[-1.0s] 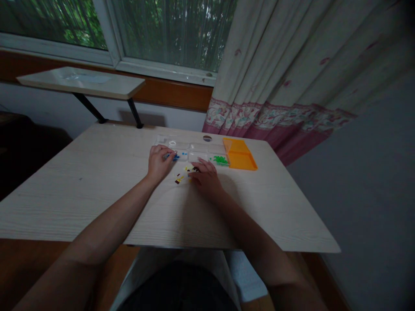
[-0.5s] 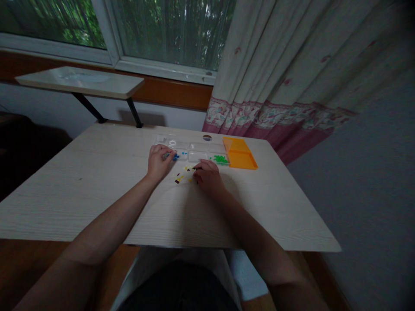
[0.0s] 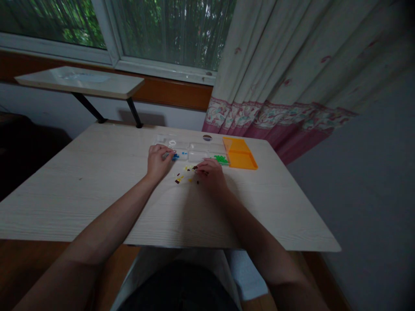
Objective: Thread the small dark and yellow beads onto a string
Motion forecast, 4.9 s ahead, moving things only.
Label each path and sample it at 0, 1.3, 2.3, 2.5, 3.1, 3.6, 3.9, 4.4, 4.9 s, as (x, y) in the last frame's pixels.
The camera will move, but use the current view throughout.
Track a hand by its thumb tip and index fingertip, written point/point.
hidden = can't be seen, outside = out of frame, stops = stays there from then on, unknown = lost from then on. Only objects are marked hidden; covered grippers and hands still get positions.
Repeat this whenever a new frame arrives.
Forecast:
left hand: (174, 152)/(173, 153) (188, 166)/(190, 161) (180, 155)/(181, 155) (178, 154)/(179, 154) (177, 154)/(178, 154) (178, 154)/(178, 154) (178, 154)/(178, 155) (191, 169)/(194, 164) (192, 170)/(195, 166)
right hand: (198, 171)/(195, 172) (200, 166)/(199, 168) (193, 173)/(189, 170) (184, 181)/(179, 175) (194, 177)/(190, 174) (195, 176)/(191, 174) (196, 174)/(193, 175) (198, 166)/(196, 168) (197, 168)/(194, 170)

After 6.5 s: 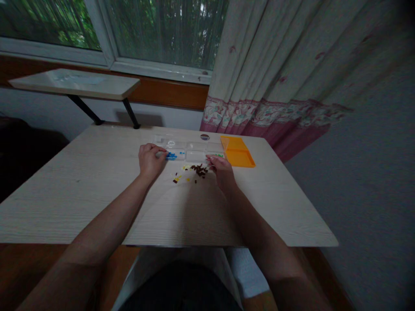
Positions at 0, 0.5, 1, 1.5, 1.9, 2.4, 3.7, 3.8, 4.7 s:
left hand: (167, 152)/(165, 152) (169, 153)/(167, 153) (180, 161)/(178, 162) (181, 162)/(179, 166) (182, 163)/(179, 167) (182, 163)/(179, 166) (182, 162)/(179, 166) (183, 162)/(180, 167) (190, 172)/(192, 167)
right hand: (211, 158)/(207, 156) (211, 158)/(207, 156) (200, 166)/(199, 166) (198, 183)/(197, 180) (199, 181)/(196, 181) (199, 179)/(197, 180) (191, 173)/(190, 173) (190, 174)/(190, 175) (193, 168)/(192, 170)

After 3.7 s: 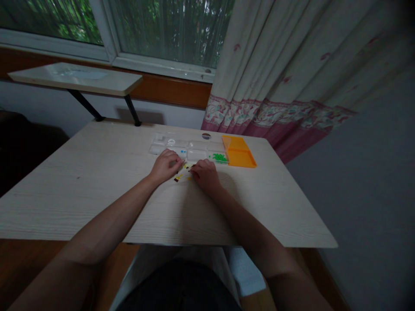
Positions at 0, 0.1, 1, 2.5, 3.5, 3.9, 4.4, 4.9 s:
small dark beaded piece: hidden hidden (193, 166) (187, 160) (192, 151) (190, 154) stops
left hand: (184, 161)/(180, 165) (184, 161)/(181, 165) (191, 171)/(193, 166) (186, 162)/(186, 161) (191, 155)/(191, 153) stops
right hand: (192, 172)/(191, 172) (191, 173)/(191, 174) (194, 167)/(194, 169) (203, 162)/(198, 162) (205, 164)/(201, 163) (204, 169)/(200, 169) stops

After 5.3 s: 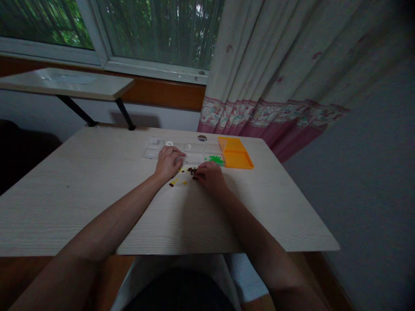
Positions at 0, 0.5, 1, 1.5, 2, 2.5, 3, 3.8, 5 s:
small dark beaded piece: (185, 155) (185, 156) (186, 156) (186, 157) (195, 166) (195, 167) (195, 167) (185, 154) (184, 156)
left hand: (182, 158)/(185, 155) (182, 159)/(186, 156) (182, 159)/(186, 157) (182, 159)/(186, 157) (192, 169)/(195, 166) (194, 170)/(195, 168) (193, 169)/(195, 167) (184, 156)/(183, 155) (182, 157)/(182, 156)
right hand: (198, 176)/(196, 176) (200, 174)/(196, 170) (199, 174)/(195, 171) (201, 173)/(198, 172) (200, 168)/(198, 168) (198, 168)/(198, 167) (198, 169)/(196, 169) (203, 170)/(200, 170) (204, 174)/(203, 175)

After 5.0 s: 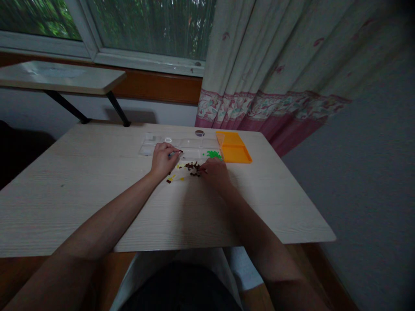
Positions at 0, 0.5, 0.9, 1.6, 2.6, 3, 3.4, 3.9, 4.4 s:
small dark beaded piece: (182, 152) (182, 156) (187, 155) (195, 163) (194, 165) (193, 162) (195, 163) (193, 162) (188, 158)
left hand: (179, 153)/(179, 152) (179, 154)/(180, 151) (185, 157)/(187, 155) (192, 168)/(195, 163) (189, 164)/(192, 164) (191, 166)/(193, 164) (192, 168)/(194, 164) (191, 166)/(193, 164) (187, 159)/(187, 158)
right hand: (202, 170)/(201, 170) (202, 169)/(201, 170) (199, 167)/(198, 167) (197, 166)/(195, 167) (196, 165)/(196, 165) (198, 163)/(199, 164) (196, 163)/(197, 165) (196, 161)/(194, 167) (200, 159)/(197, 160)

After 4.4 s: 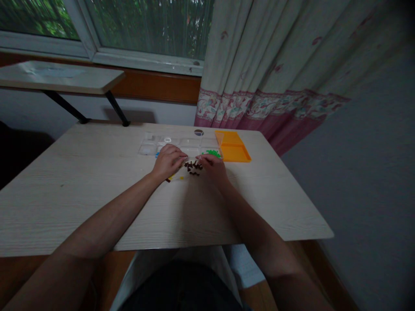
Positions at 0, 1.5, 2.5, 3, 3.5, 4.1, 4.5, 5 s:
left hand: (186, 158)/(187, 157) (179, 153)/(180, 152) (184, 156)/(187, 154) (189, 164)/(193, 156) (190, 164)/(193, 158) (190, 164)/(192, 160) (189, 163)/(190, 160) (184, 154)/(183, 153)
right hand: (199, 158)/(196, 159) (194, 167)/(192, 168) (196, 161)/(195, 163) (197, 159)/(194, 161) (195, 161)/(193, 162) (196, 161)/(193, 163) (197, 159)/(193, 160) (203, 164)/(203, 165)

